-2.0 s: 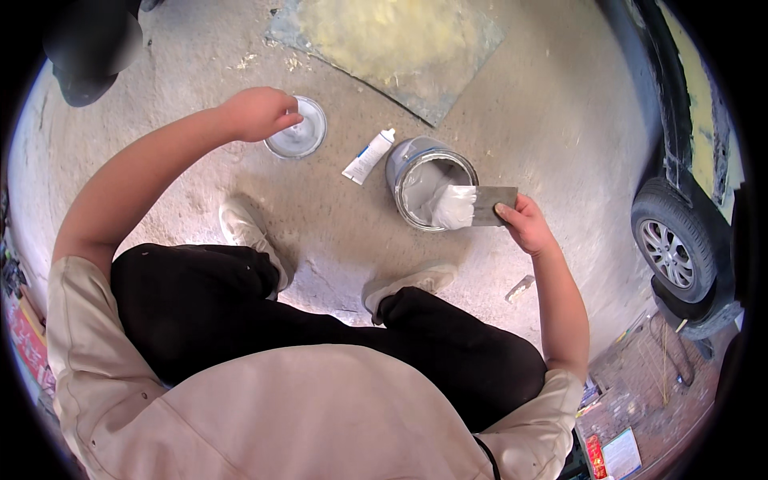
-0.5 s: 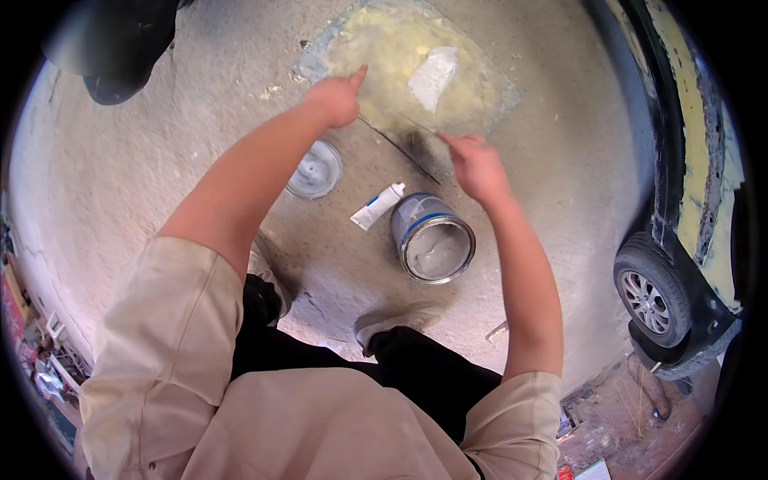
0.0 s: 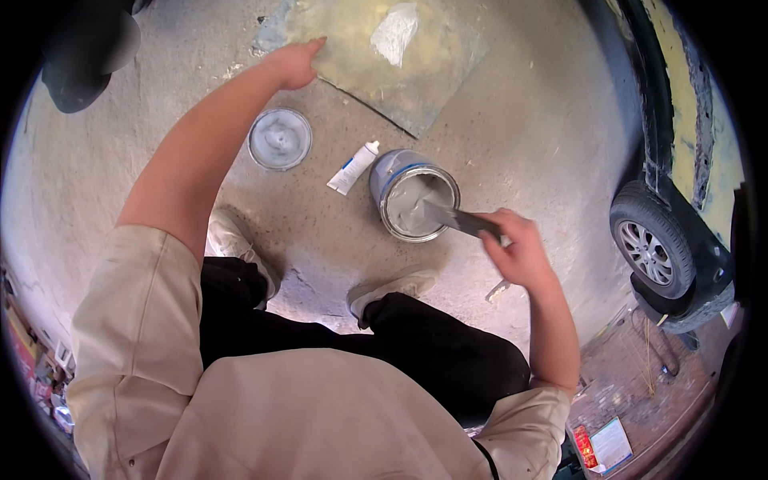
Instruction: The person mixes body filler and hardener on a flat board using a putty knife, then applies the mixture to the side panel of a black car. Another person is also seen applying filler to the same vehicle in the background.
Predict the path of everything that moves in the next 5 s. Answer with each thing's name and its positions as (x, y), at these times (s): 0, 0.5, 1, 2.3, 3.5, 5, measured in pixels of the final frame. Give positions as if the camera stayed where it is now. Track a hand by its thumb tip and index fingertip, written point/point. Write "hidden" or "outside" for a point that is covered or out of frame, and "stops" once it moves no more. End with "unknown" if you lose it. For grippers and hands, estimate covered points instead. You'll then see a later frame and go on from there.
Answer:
metal putty knife: (462, 221) (403, 195) (419, 202) (483, 226) (440, 25) (463, 100)
flat stained mixing board: (378, 46) (375, 57) (374, 56) (373, 59) (364, 37) (373, 30)
right hand: (486, 234)/(475, 214) (415, 205)/(407, 193) (427, 207)/(427, 210) (505, 224)/(492, 216) (462, 43)/(457, 32) (475, 117)/(473, 116)

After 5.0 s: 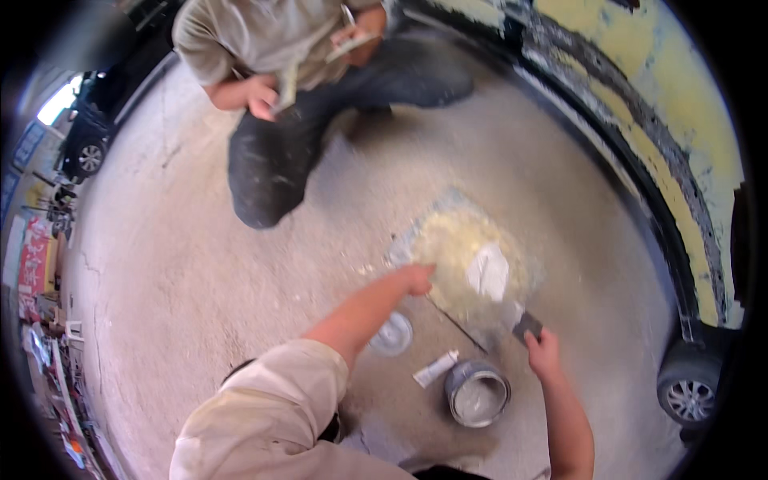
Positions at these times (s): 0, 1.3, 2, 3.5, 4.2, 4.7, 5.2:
metal putty knife: (521, 320) (546, 358) (480, 383) (501, 405) (515, 412) (543, 374) (462, 241)
flat stained mixing board: (466, 264) (465, 269) (465, 275) (466, 278) (466, 282) (465, 276) (463, 270)
left hand: (426, 287)/(431, 265) (396, 266)/(383, 254) (415, 279)/(414, 256) (412, 272)/(412, 251) (403, 275)/(409, 256) (396, 279)/(407, 259) (395, 284)/(409, 265)
right hand: (527, 333)/(527, 331) (557, 366)/(557, 357) (481, 400)/(480, 392) (519, 406)/(512, 400) (532, 408)/(523, 404) (560, 368)/(547, 359) (474, 259)/(470, 247)

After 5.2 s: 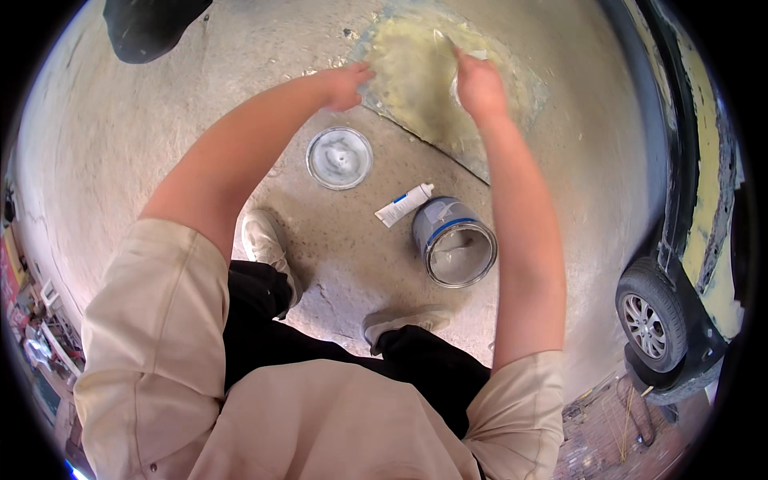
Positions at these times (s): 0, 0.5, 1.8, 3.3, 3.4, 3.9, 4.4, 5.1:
metal putty knife: (451, 48) (429, 112) (443, 246) (539, 242) (549, 205) (454, 63) (440, 123) (499, 266)
right hand: (466, 73)/(461, 58) (436, 136)/(424, 117) (452, 256)/(448, 252) (560, 243)/(548, 228) (570, 210)/(559, 196) (471, 89)/(465, 70) (450, 152)/(438, 134) (516, 282)/(507, 262)

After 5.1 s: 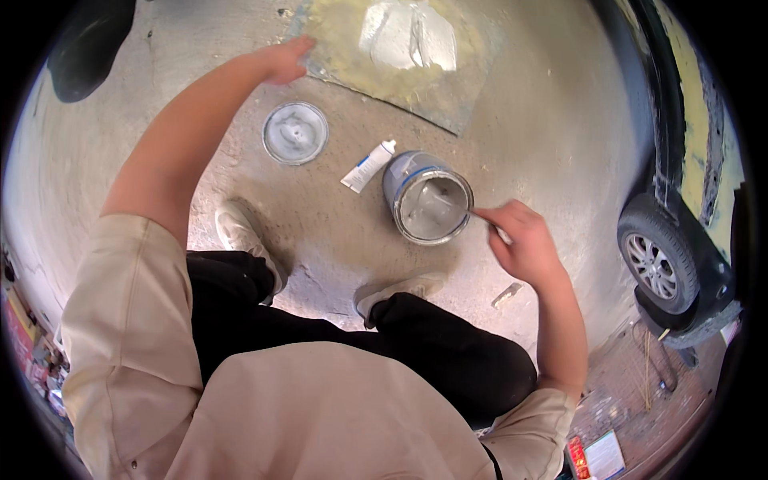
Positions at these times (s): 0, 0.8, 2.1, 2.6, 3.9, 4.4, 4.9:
metal putty knife: (476, 214) (422, 196) (472, 220) (523, 194) (369, 81) (452, 73) (448, 94)
flat stained mixing board: hidden (404, 55) (404, 57) (402, 49) (394, 40) (399, 40) (400, 37)
right hand: (499, 229)/(484, 208) (424, 204)/(425, 209) (494, 219)/(479, 210) (546, 188)/(526, 170) (388, 99)/(372, 82) (467, 83)/(460, 78) (484, 123)/(463, 101)

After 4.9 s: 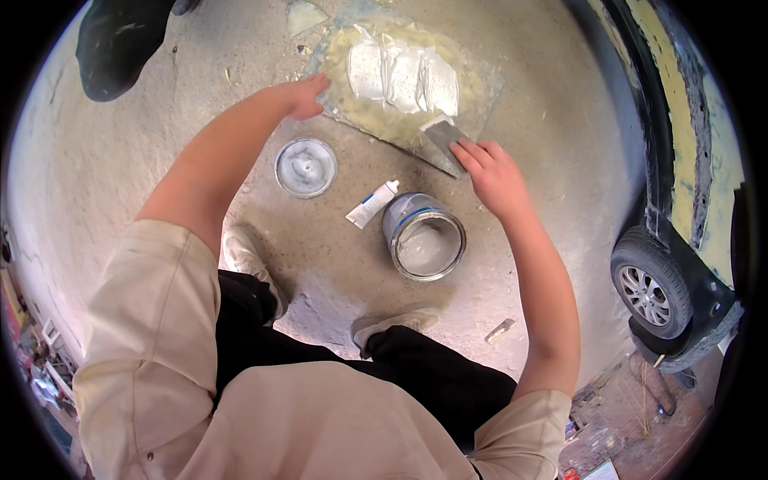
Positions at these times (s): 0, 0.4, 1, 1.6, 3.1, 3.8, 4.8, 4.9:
metal putty knife: (448, 139) (467, 94) (446, 118) (481, 240) (411, 232) (421, 243) (436, 260) (438, 261)
flat stained mixing board: (406, 82) (404, 83) (407, 83) (410, 84) (404, 95) stops
right hand: (479, 166)/(461, 146) (479, 108)/(474, 88) (457, 145)/(449, 128) (509, 272)/(501, 251) (420, 247)/(418, 242) (423, 248)/(423, 250) (449, 266)/(440, 258) (451, 267)/(441, 260)

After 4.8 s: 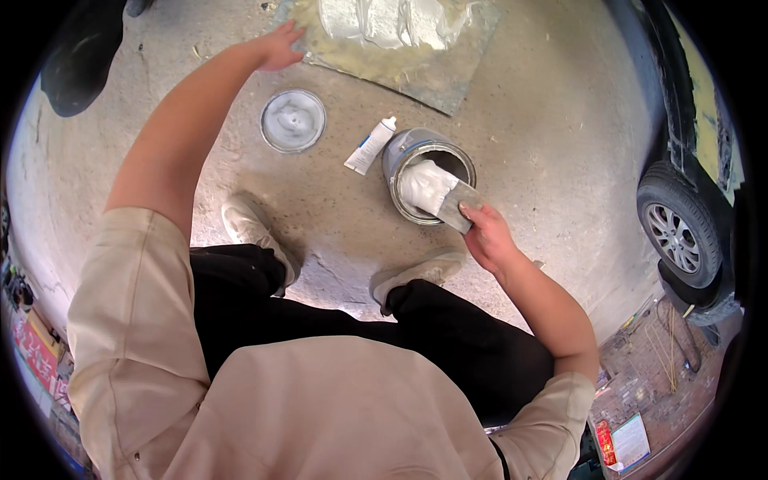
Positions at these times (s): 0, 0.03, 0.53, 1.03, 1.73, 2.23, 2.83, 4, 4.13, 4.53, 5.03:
metal putty knife: (449, 199) (451, 200) (483, 208) (540, 164) (444, 4) (429, 19) (440, 44) (470, 87) (467, 80) (455, 61) (407, 61)
right hand: (464, 204)/(453, 197) (466, 205)/(455, 198) (503, 213)/(487, 201) (559, 164)/(534, 146) (460, 15)/(456, 11) (451, 40)/(440, 19) (457, 75)/(447, 51) (478, 110)/(476, 100) (471, 96)/(469, 89) (455, 66)/(452, 64) (440, 239)/(444, 201)

